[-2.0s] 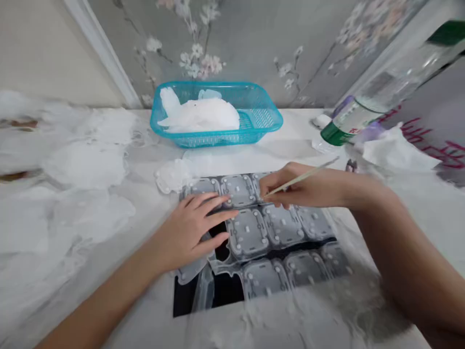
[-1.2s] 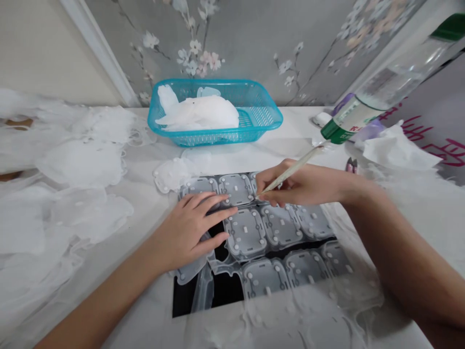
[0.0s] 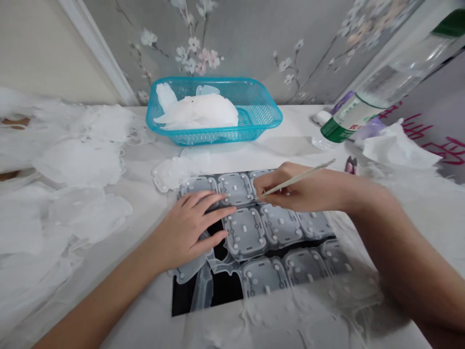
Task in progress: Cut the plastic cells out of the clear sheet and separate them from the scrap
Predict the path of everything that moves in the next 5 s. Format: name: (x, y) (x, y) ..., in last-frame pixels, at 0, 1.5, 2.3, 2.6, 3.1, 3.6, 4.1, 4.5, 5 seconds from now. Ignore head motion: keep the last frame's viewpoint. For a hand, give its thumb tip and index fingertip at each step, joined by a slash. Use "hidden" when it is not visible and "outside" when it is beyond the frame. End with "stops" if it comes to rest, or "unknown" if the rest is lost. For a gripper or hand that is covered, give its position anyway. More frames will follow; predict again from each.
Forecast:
pale green craft knife: (296, 178) (290, 175) (288, 173) (285, 173) (288, 174) (292, 176) (292, 175) (293, 171) (288, 169)
right hand: (269, 200)/(278, 205) (263, 202)/(266, 210) (266, 199)/(270, 208) (264, 199)/(268, 207) (263, 202)/(264, 210) (268, 200)/(271, 208) (259, 202)/(269, 204) (252, 195)/(270, 202) (251, 193)/(267, 201)

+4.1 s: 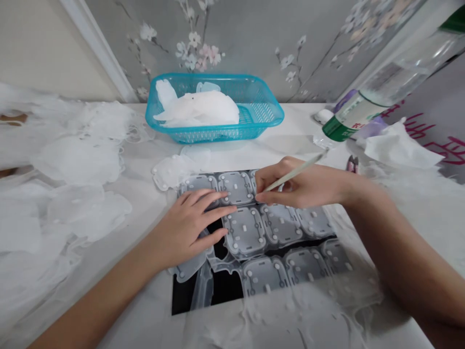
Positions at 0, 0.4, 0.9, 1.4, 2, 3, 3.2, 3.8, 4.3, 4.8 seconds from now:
pale green craft knife: (294, 174) (295, 170) (290, 168) (295, 174) (295, 168) (289, 162) (291, 162) (284, 166) (287, 167) (302, 148)
left hand: (222, 228)/(237, 211) (223, 228)/(236, 211) (223, 228)/(237, 211) (223, 228)/(237, 210) (223, 227)/(236, 210) (223, 227)/(236, 210) (223, 228)/(236, 210) (223, 227)/(236, 207) (223, 227)/(236, 207) (225, 224)/(236, 200)
right hand: (260, 201)/(270, 203) (253, 194)/(271, 201) (252, 191)/(268, 199) (258, 196)/(268, 202) (263, 190)/(271, 197) (254, 189)/(271, 197) (254, 191)/(272, 197) (254, 191)/(269, 198) (253, 187)/(267, 197) (261, 172)/(272, 178)

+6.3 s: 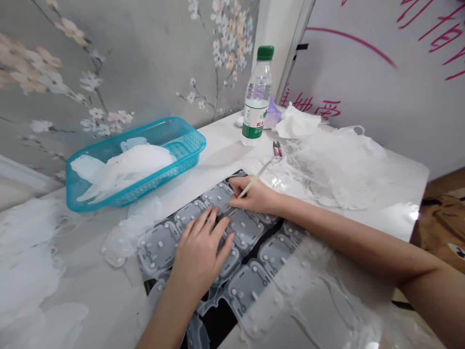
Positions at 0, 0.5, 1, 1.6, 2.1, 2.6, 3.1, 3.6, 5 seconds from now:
pale green craft knife: (255, 178) (250, 172) (249, 171) (230, 176) (244, 174) (292, 176) (283, 178) (302, 172) (280, 195)
left hand: (230, 234)/(229, 220) (231, 234)/(231, 215) (232, 234)/(231, 215) (232, 234)/(232, 216) (231, 235)/(229, 213) (233, 239)/(223, 213) (239, 254)/(248, 239) (243, 255)/(252, 234) (248, 255)/(251, 235)
right hand: (232, 200)/(243, 196) (232, 196)/(245, 191) (234, 196)/(244, 190) (221, 203)/(232, 197) (233, 196)/(243, 192) (233, 188)/(254, 196) (234, 195)/(249, 209) (243, 191)/(273, 193) (243, 229)/(263, 217)

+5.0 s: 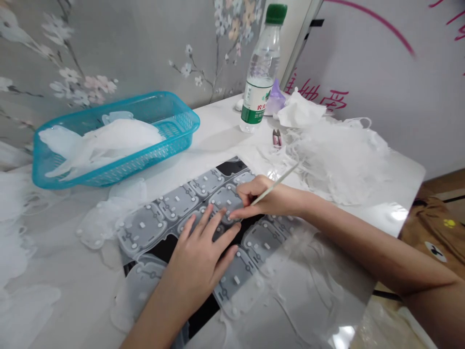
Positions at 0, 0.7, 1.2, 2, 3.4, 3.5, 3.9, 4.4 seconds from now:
pale green craft knife: (274, 185) (277, 184) (271, 178) (273, 172) (287, 176) (287, 177) (290, 176) (291, 178)
right hand: (231, 219)/(254, 208) (234, 219)/(259, 206) (234, 211)/(263, 202) (236, 188)/(262, 196) (263, 204)/(268, 205) (264, 203)/(269, 204) (264, 205)/(269, 204) (263, 200)/(269, 201)

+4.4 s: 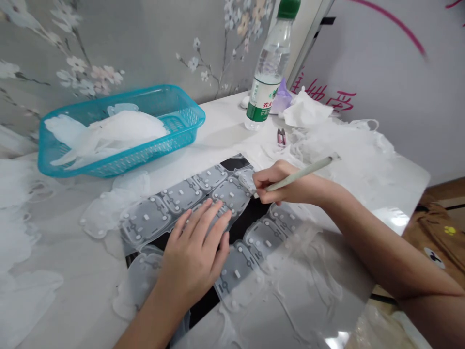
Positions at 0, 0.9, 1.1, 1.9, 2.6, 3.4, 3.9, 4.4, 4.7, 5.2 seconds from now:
pale green craft knife: (296, 175) (262, 207) (264, 208) (258, 204) (259, 204) (258, 187) (257, 187) (253, 194) (251, 197) (249, 201)
left hand: (225, 234)/(232, 213) (219, 236)/(225, 203) stops
right hand: (267, 197)/(272, 197) (228, 236)/(240, 234) (228, 232)/(235, 233) (229, 243)/(227, 232) (222, 242)/(230, 237) (227, 222)/(238, 219) (225, 224)/(234, 220) (224, 229)/(226, 225) (222, 230)/(225, 227) (215, 233)/(219, 233)

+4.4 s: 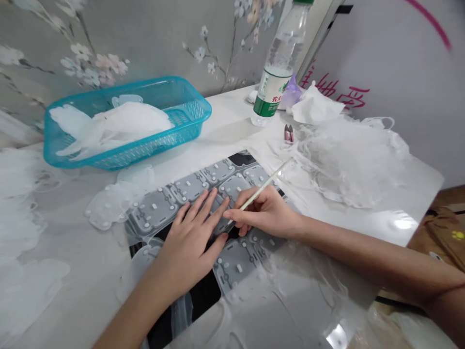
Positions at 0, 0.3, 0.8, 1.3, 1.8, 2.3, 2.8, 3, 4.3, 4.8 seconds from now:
pale green craft knife: (259, 191) (257, 194) (255, 198) (262, 201) (272, 240) (268, 194) (268, 187) (265, 184) stops
right hand: (229, 225)/(230, 221) (227, 226)/(229, 223) (220, 229)/(223, 229) (223, 223)/(234, 236) (217, 242)/(230, 245) (233, 228)/(239, 230) (235, 223)/(240, 217) stops

